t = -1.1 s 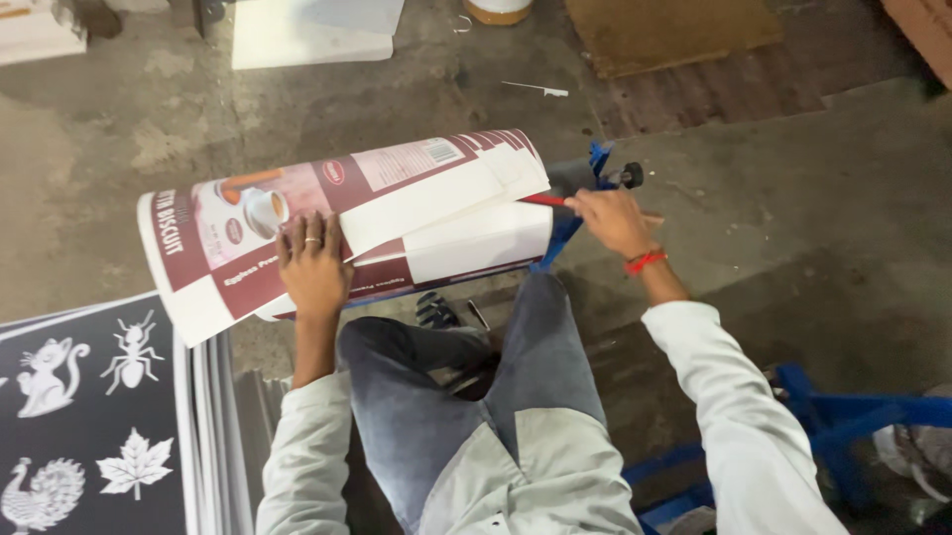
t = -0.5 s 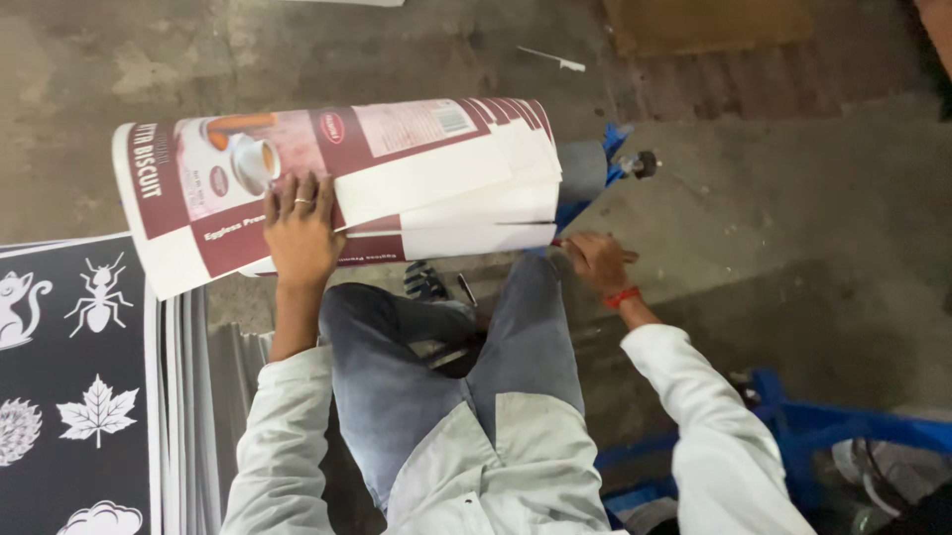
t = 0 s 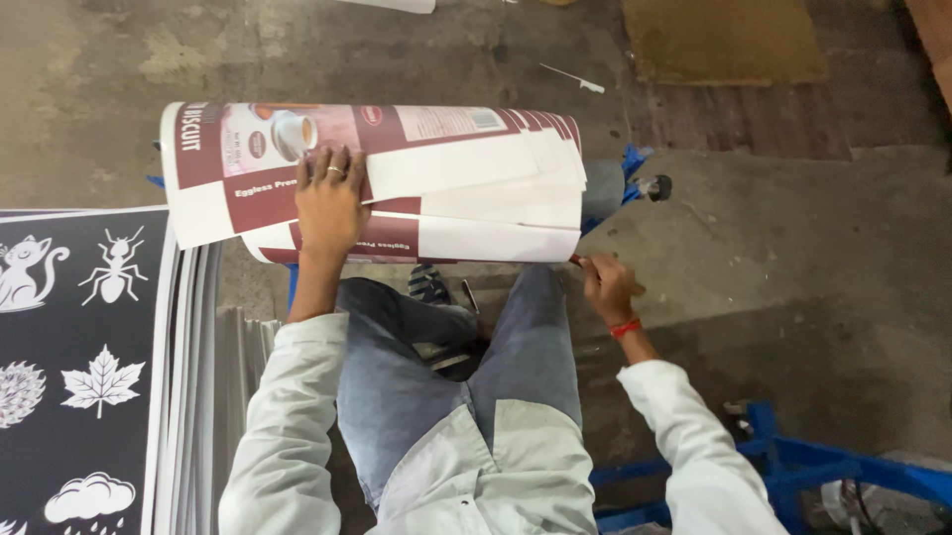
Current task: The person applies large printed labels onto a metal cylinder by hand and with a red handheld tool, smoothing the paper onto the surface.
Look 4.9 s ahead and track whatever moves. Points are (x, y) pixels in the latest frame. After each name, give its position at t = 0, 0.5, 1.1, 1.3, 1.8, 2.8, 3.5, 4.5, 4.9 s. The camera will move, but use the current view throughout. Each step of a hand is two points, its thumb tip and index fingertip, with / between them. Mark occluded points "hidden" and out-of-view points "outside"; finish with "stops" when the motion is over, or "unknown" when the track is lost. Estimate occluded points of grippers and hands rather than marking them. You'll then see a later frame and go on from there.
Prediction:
red knife-like hand tool: (589, 266) (554, 335) (505, 430) (505, 430) (505, 430) (505, 430) (504, 421) (313, 207) (469, 258)
stack of printed biscuit label sheets: (372, 168) (369, 163) (372, 174) (374, 171) (377, 165) (387, 172) (381, 166) (408, 141) (389, 141)
left hand: (357, 192)/(356, 147) (360, 190)/(360, 143) (357, 202)/(358, 153) (359, 207)/(357, 156) (362, 217)/(362, 162) (364, 219)/(368, 166) (357, 210)/(362, 181) (388, 139)/(390, 137) (382, 158)/(371, 131)
right hand: (587, 255)/(588, 260) (551, 385)/(538, 376) (503, 259)/(516, 234) (480, 261)/(496, 241) (466, 289)/(459, 272) (435, 268)/(433, 257) (534, 424)/(520, 407) (357, 222)/(323, 205) (490, 264)/(448, 256)

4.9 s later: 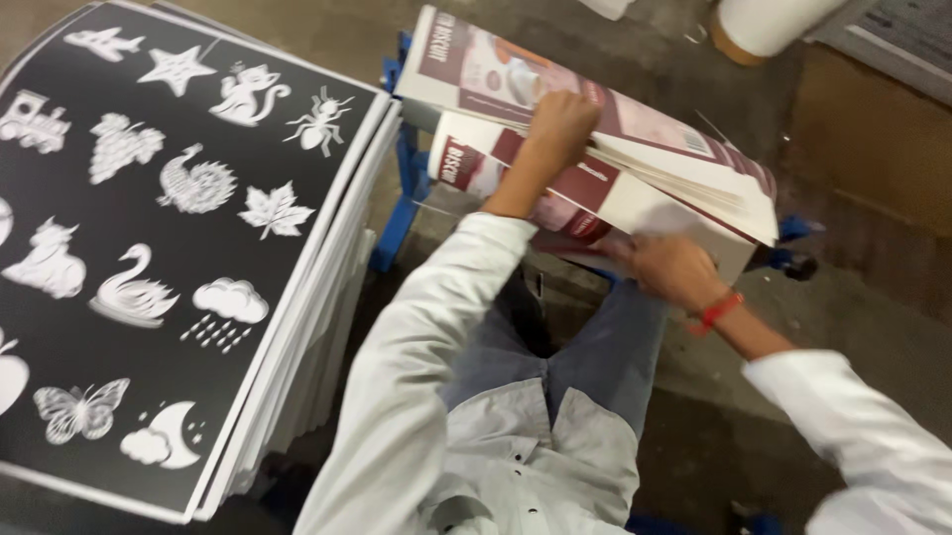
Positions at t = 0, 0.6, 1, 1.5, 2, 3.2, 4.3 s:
red knife-like hand tool: (617, 256) (578, 428) stops
stack of printed biscuit label sheets: (595, 119) (592, 113) (578, 147) (611, 196) (623, 220) (521, 209) (649, 227)
left hand: (578, 132)/(584, 103) (554, 158)/(568, 141) (529, 205)/(563, 172) (541, 282)/(575, 255) (440, 198)/(400, 177) (389, 242)/(385, 247) (454, 68)/(474, 72)
right hand: (639, 270)/(602, 245) (638, 387)/(622, 383) (774, 285)/(712, 279) (708, 298)/(707, 279) (721, 339)/(714, 315) (718, 298)/(729, 283) (827, 274)/(802, 238)

